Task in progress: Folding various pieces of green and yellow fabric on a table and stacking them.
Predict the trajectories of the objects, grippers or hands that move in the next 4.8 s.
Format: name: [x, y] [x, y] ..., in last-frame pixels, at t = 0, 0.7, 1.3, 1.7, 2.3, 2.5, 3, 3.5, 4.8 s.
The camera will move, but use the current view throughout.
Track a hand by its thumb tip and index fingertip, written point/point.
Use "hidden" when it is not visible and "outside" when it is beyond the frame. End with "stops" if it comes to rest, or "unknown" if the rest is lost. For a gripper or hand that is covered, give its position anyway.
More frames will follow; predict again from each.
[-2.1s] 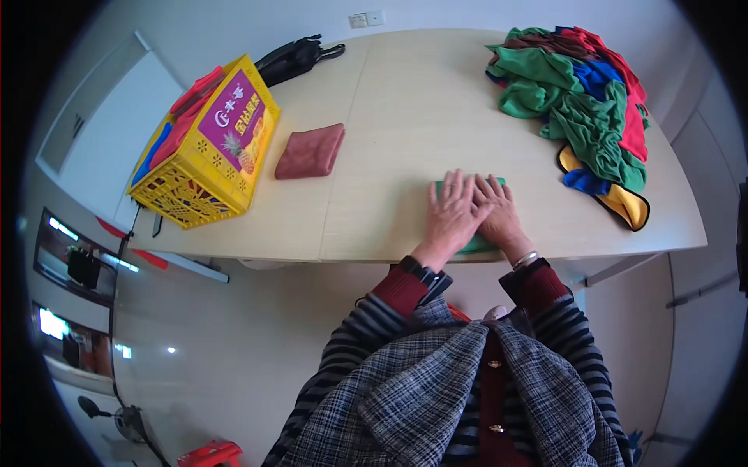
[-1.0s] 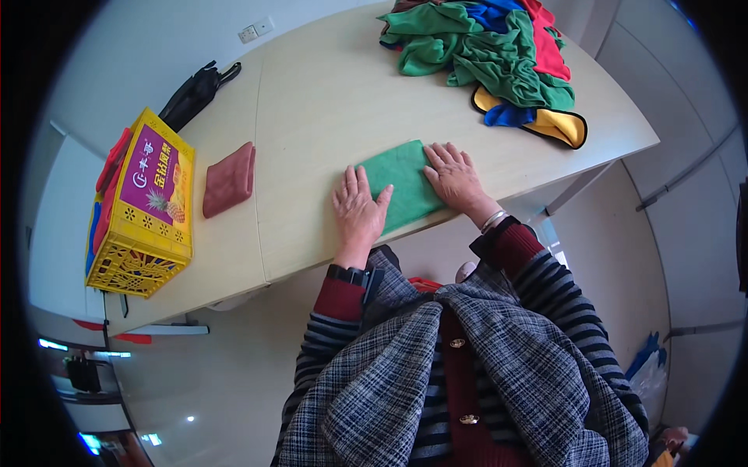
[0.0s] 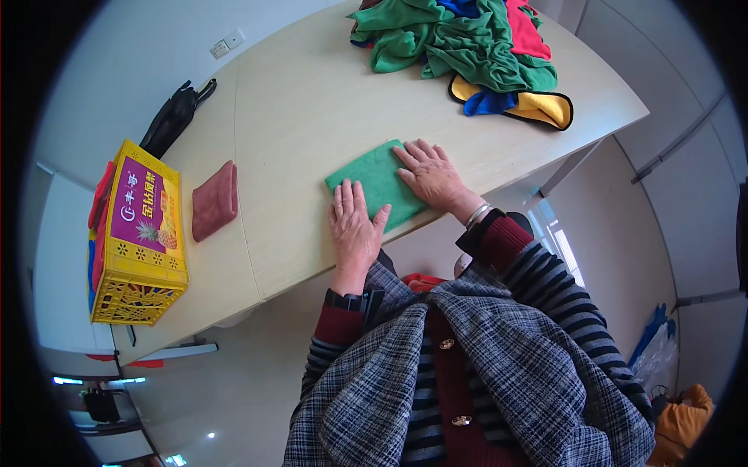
green towel: [379, 187] [379, 187] [378, 187] [372, 192] [373, 207] [373, 204] [377, 206] [355, 234] [191, 205]
right hand: [401, 174]/[398, 148] [367, 188]/[361, 163] [399, 174]/[399, 147] [392, 182]/[391, 155] [374, 191]/[361, 167] [373, 200]/[368, 172] [375, 190]/[375, 161] [359, 219]/[358, 189] [406, 194]/[402, 176]

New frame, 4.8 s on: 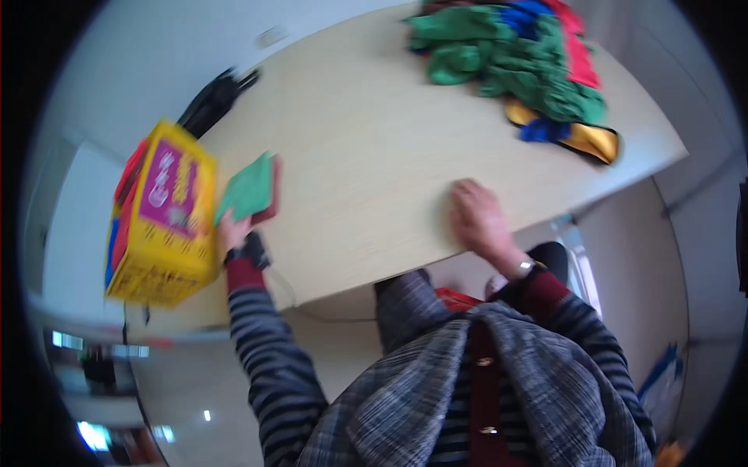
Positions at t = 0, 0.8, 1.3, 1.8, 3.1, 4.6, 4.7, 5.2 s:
green towel: [247, 190] [278, 191] stops
green towel: [532, 70] [545, 74] [519, 73] [448, 178] [373, 178] [404, 215] [404, 208] [405, 218]
left hand: [262, 204]/[259, 201] [360, 248]/[359, 247] [361, 248]/[360, 247] [390, 235]/[388, 225] [181, 88]/[179, 83] [211, 177]/[219, 169] [222, 175]/[230, 169] [252, 164]/[257, 163]
right hand: [468, 215]/[467, 197] [572, 108]/[578, 102] [495, 87]/[493, 83] [418, 258]/[413, 253] [514, 163]/[515, 155] [562, 155]/[559, 150] [555, 151]/[554, 147] [535, 150]/[544, 154]

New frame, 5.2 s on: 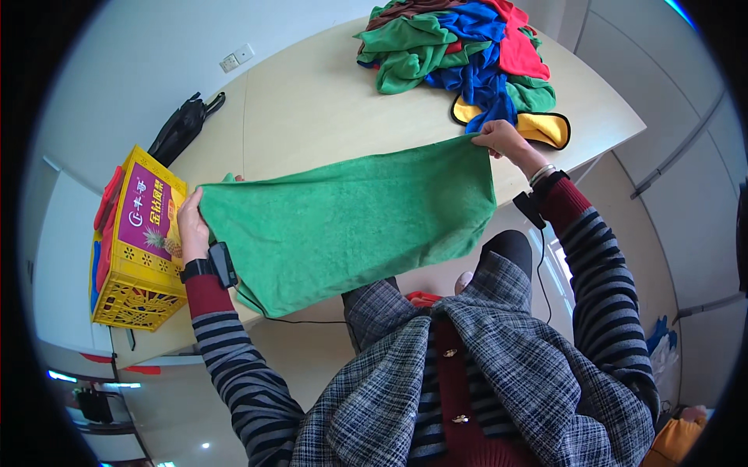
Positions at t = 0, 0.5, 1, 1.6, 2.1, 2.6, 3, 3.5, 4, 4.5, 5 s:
green towel: [348, 224] [363, 226] [352, 220] [367, 225] [363, 235] [389, 201] [375, 122] [345, 148] [376, 66] [361, 188] [346, 209]
left hand: [198, 188]/[203, 187] [305, 170]/[302, 174] [383, 215]/[380, 212] [343, 177]/[338, 175] [340, 176]/[340, 172] [254, 127]/[254, 129] [186, 89]/[190, 92] [191, 107]/[196, 105] [230, 73]/[236, 66] [263, 212]/[267, 206] [249, 211]/[250, 203]
right hand: [471, 141]/[480, 144] [405, 170]/[409, 177] [391, 207]/[395, 219] [400, 222]/[399, 228] [406, 240]/[402, 238] [502, 151]/[492, 147] [487, 42]/[477, 40] [429, 52]/[422, 49] [469, 25]/[466, 19] [379, 259]/[378, 256] [331, 289]/[330, 284]

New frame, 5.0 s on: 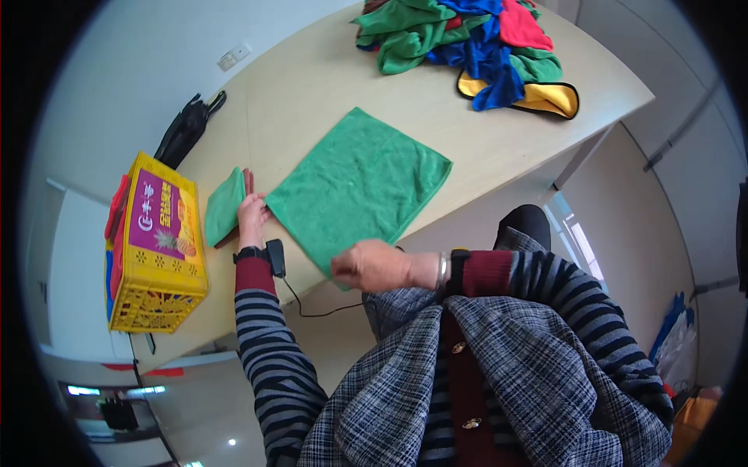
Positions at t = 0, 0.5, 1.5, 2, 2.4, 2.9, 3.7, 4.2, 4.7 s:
green towel: [356, 193] [356, 192] [371, 196] [378, 189] [373, 191] [378, 188] [369, 188] [374, 188] [373, 192]
left hand: [259, 202]/[261, 195] [352, 234]/[326, 212] [332, 172]/[312, 157] [326, 170]/[305, 158] [356, 158]/[342, 141] unknown
right hand: [344, 275]/[343, 271] [397, 183]/[393, 154] [342, 169]/[342, 143] [396, 126]/[401, 104] [356, 156]/[350, 134] [406, 132]/[412, 109] [430, 191]/[427, 162] [375, 201]/[372, 171] [439, 170]/[443, 142]

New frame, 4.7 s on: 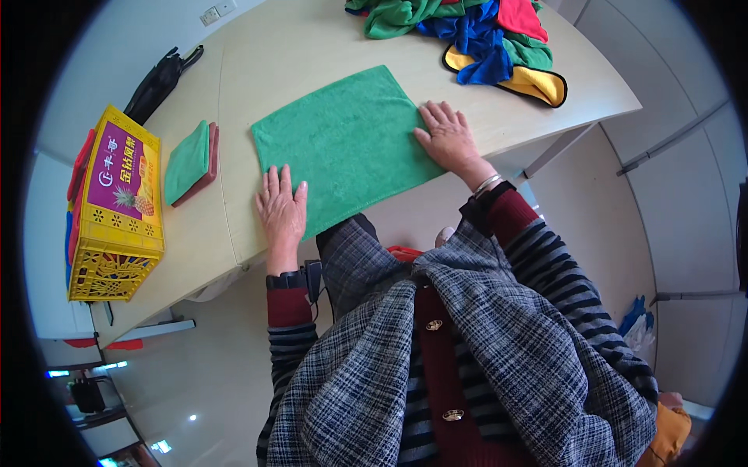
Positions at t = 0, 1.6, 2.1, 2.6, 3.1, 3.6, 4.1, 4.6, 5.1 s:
green towel: [345, 149] [338, 146] [334, 146] [340, 154] [341, 162] [335, 164] stops
left hand: [304, 187]/[284, 168] [266, 151]/[263, 155] [270, 188]/[253, 174] [271, 200]/[251, 182] [274, 212]/[253, 190] [329, 183]/[319, 157] [312, 191]/[291, 172] [353, 186]/[339, 158] [308, 181]/[292, 160]
right hand: [416, 135]/[423, 107] [394, 99]/[403, 102] [404, 124]/[410, 108] [425, 129]/[421, 111] [427, 133]/[424, 121] [333, 182]/[330, 154] [384, 154]/[386, 124] [380, 151]/[383, 124] [367, 150]/[368, 121]

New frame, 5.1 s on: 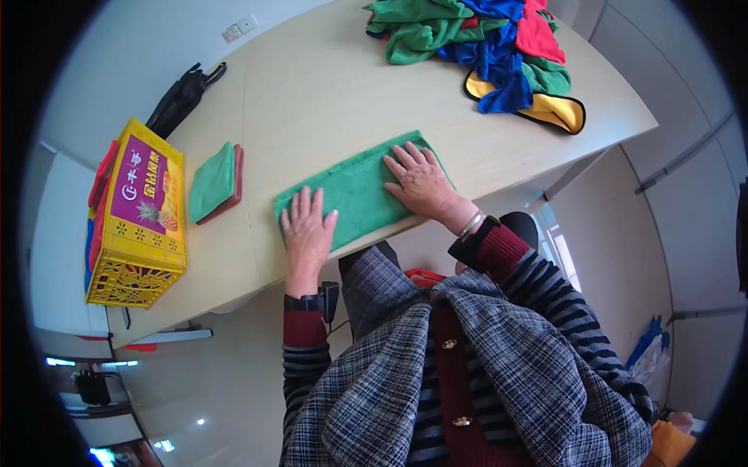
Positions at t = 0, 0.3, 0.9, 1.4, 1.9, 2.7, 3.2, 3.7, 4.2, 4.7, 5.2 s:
left hand: [330, 214]/[314, 193] [336, 211]/[312, 193] [158, 414]/[160, 409] unknown
right hand: [387, 186]/[388, 157] [394, 187]/[393, 157] [401, 181]/[398, 153] [393, 188]/[393, 156] [390, 193]/[391, 161] [387, 192]/[389, 160] [391, 189]/[391, 159] [391, 186]/[390, 157] [373, 200]/[368, 169] [383, 180]/[383, 150] [381, 206]/[375, 177]

